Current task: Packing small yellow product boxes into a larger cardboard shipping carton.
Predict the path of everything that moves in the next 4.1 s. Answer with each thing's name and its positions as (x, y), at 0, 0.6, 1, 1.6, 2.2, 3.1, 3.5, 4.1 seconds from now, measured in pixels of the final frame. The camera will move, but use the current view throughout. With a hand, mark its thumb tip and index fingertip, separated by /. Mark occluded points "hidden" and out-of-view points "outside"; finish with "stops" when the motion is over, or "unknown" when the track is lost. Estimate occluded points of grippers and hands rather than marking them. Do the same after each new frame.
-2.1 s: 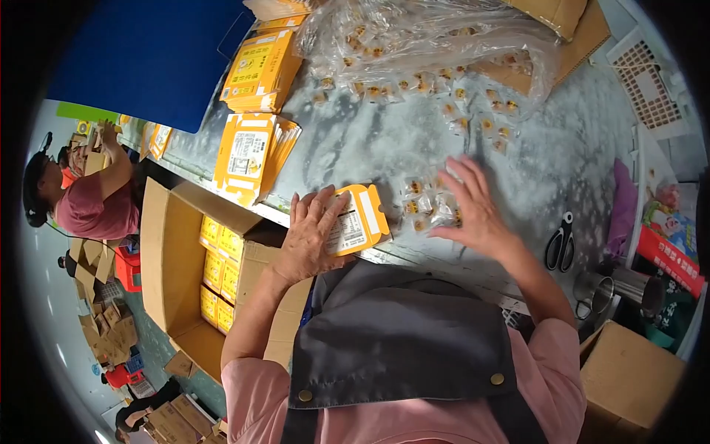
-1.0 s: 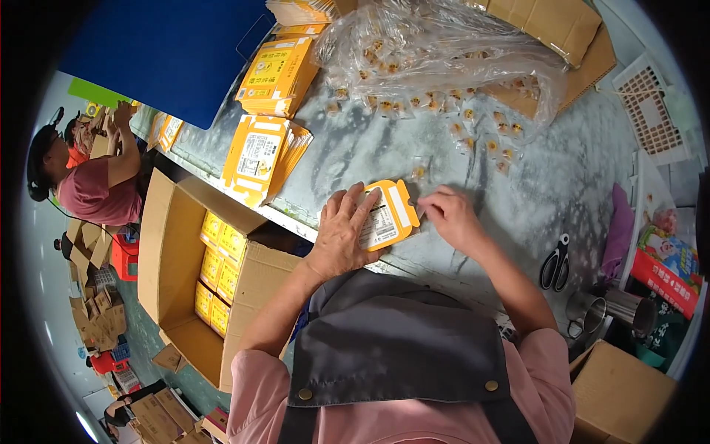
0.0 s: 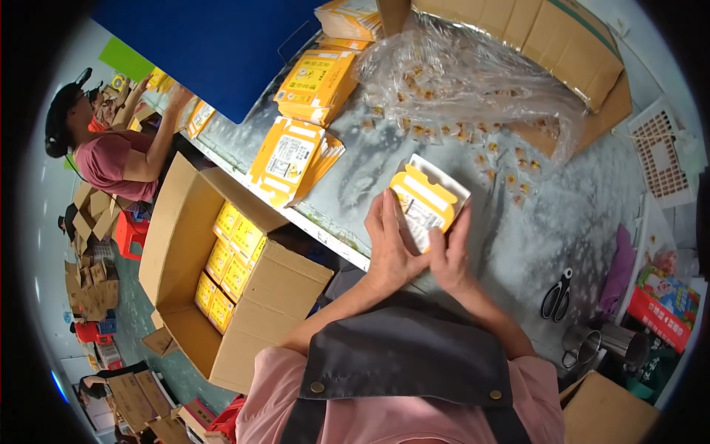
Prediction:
yellow product box: (425, 208) (416, 225) (375, 241) (257, 290) (218, 295) (213, 278) (224, 297) (209, 330)
left hand: (438, 244)/(384, 192) (395, 215)/(391, 197) (360, 210)/(360, 205) (253, 250)/(256, 251) (262, 269)/(223, 259) (269, 273)/(225, 272) (260, 267)/(248, 265) (230, 279)/(207, 274)
right hand: (435, 230)/(470, 196) (459, 212)/(447, 201) (440, 201)/(438, 176) (292, 206)/(292, 193) (278, 236)/(269, 217) (258, 262)/(254, 208) (268, 244)/(261, 240) (241, 247)/(226, 199)

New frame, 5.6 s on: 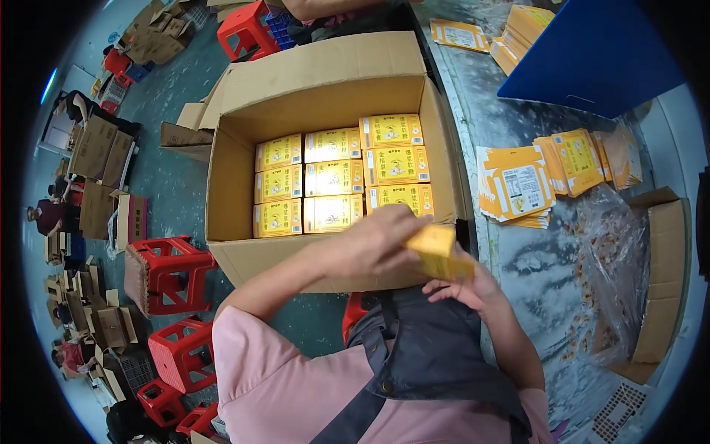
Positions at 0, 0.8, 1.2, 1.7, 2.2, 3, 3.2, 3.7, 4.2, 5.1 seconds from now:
yellow product box: (437, 251) (381, 159) (324, 148) (330, 144) (336, 140) stops
yellow product box: (518, 185) (518, 185) (518, 185) (518, 185) (520, 185) (555, 270) (548, 297) (541, 333) (548, 332) (544, 347)
left hand: (414, 259)/(427, 220) (379, 189)/(373, 143) (328, 175)/(330, 128) (331, 162)/(338, 133) (503, 162)/(501, 150) (548, 244)/(539, 214) (540, 276)/(529, 269) (543, 304)/(532, 299) (544, 305)/(538, 292) (546, 322)/(550, 306)
right hand: (455, 253)/(428, 264) (503, 258)/(499, 251) (504, 258)/(501, 252) (499, 258)/(497, 252) (532, 216)/(522, 215) (540, 290)/(535, 286) (537, 308)/(538, 300) (548, 337)/(538, 335) (548, 338)/(555, 327) (561, 353)/(562, 334)

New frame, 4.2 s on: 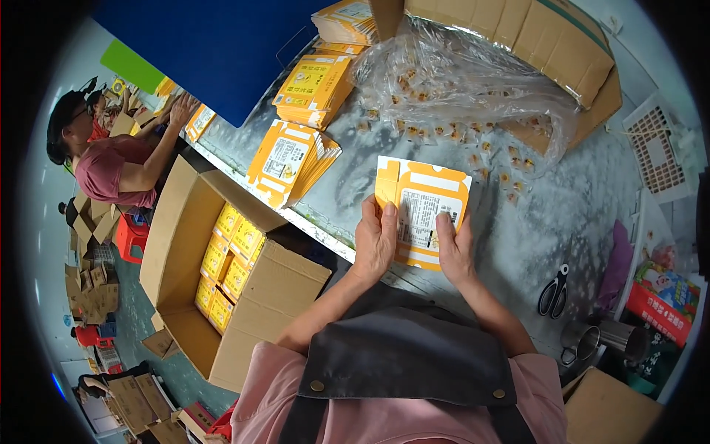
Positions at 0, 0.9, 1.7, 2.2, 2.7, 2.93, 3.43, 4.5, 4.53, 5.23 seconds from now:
yellow product box: (424, 215) (422, 236) (416, 248) (394, 216) (364, 208) (363, 208) (371, 218) (403, 225) stops
bunch of wrapped candies: (500, 168) (500, 168) (500, 168) (500, 168) (500, 168) (484, 190) (472, 220) (461, 235) (461, 235) (447, 226)
left hand: (388, 204)/(385, 199) (394, 217)/(389, 200) (400, 226)/(392, 230) (360, 204)/(332, 183) (330, 240)/(332, 194) (354, 244)/(380, 196) (365, 253)/(378, 192) (397, 261)/(421, 202) (397, 261)/(421, 202) (403, 261)/(421, 199)
right hand: (441, 217)/(446, 198) (457, 216)/(445, 198) (436, 226)/(436, 224) (421, 231)/(426, 204) (496, 202)/(499, 182) (475, 211)/(483, 188) (472, 188)/(479, 170) (470, 266)/(496, 209) (469, 267)/(495, 212) (448, 246)/(451, 215)

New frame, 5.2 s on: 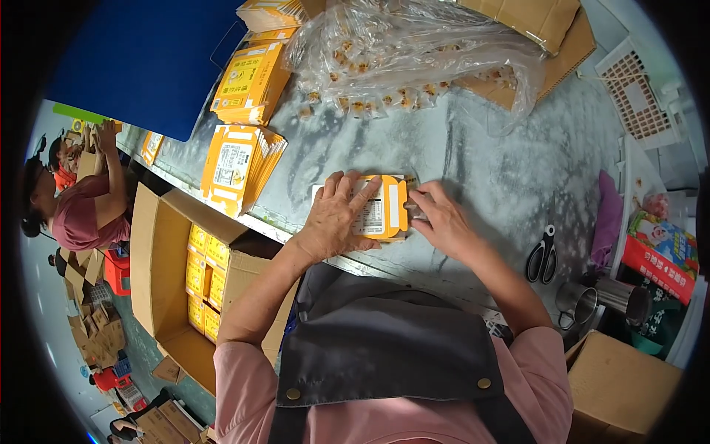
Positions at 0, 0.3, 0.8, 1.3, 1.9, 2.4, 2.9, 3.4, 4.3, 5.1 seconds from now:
yellow product box: (366, 208) (364, 209) (355, 212) (373, 189) (382, 208) (377, 226) (380, 232) (377, 229) (371, 175) (227, 274)
left hand: (371, 248)/(378, 180) (373, 248)/(368, 181) (368, 244)/(355, 180) (386, 224)/(320, 182) (358, 205)/(337, 176) (335, 205)/(342, 205) (352, 208)/(348, 219) (380, 243)/(343, 216) (287, 214)/(266, 184) (242, 302)/(192, 265)
right hand: (417, 224)/(415, 191) (407, 215)/(401, 198) (398, 200)/(393, 186) (393, 212)/(416, 169) (411, 194)/(408, 166) (408, 200)/(399, 190) (398, 199)/(396, 206) (400, 207)/(406, 201) (382, 176)/(364, 183) (262, 226)/(261, 255)

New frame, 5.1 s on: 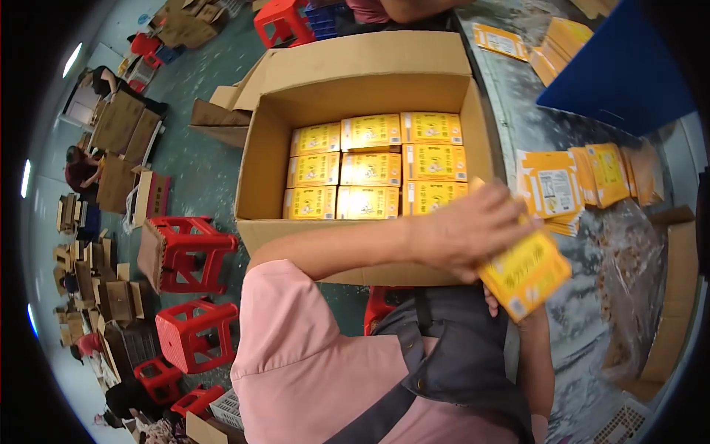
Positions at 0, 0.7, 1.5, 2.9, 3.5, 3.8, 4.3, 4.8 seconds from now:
yellow product box: (519, 262) (372, 167) stops
yellow product box: (550, 188) (550, 188) (551, 186) (565, 321) (566, 327) stops
left hand: (468, 267)/(531, 225) (363, 191)/(371, 151) (539, 159)/(532, 146) (559, 283)/(549, 281) (557, 304)/(550, 290) (564, 298)/(553, 292) (565, 311)/(563, 289) (562, 310)/(556, 290)
right hand: (537, 257)/(497, 253) (528, 272)/(514, 270) (552, 210)/(541, 212) (568, 331)/(567, 321) (568, 335)/(565, 323) (568, 334)/(563, 323) (564, 327)/(566, 318) (561, 327)/(566, 313)

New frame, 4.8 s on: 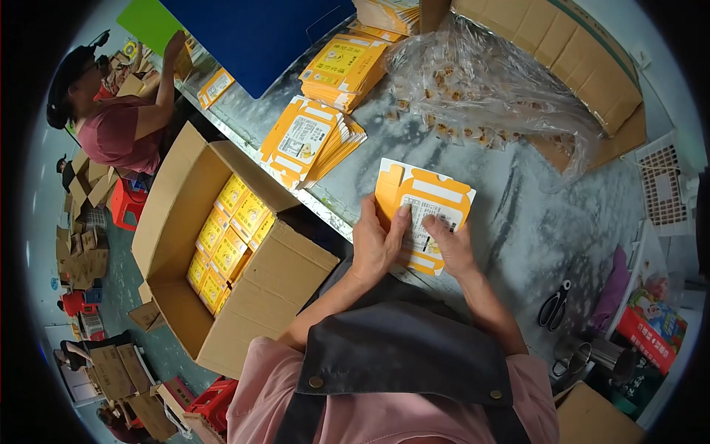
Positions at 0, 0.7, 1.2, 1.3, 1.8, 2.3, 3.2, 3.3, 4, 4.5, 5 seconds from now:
yellow product box: (424, 216) (425, 221) (420, 230) (419, 233) (419, 241) (415, 224) (402, 234) (393, 228) (371, 221) stops
bunch of wrapped candies: hidden (471, 134) (471, 134) (471, 134) (471, 134) (471, 134) (471, 181) (467, 199) (445, 221) (453, 235) (475, 253)
left hand: (403, 208)/(387, 198) (402, 210)/(387, 176) (386, 203)/(389, 204) (383, 204)/(383, 195) (390, 212)/(392, 201) (406, 226)/(370, 186) (397, 270)/(405, 211) (385, 263)/(390, 205) (373, 252)/(365, 198) stops
right hand: (424, 219)/(424, 200) (458, 210)/(456, 186) (458, 208)/(450, 191) (458, 211)/(456, 182) (443, 215)/(438, 202) (436, 223)/(465, 182) (496, 176)/(500, 156) (521, 186)/(523, 170) (475, 216)/(478, 194) (442, 248)/(447, 227) (481, 200)/(493, 175)

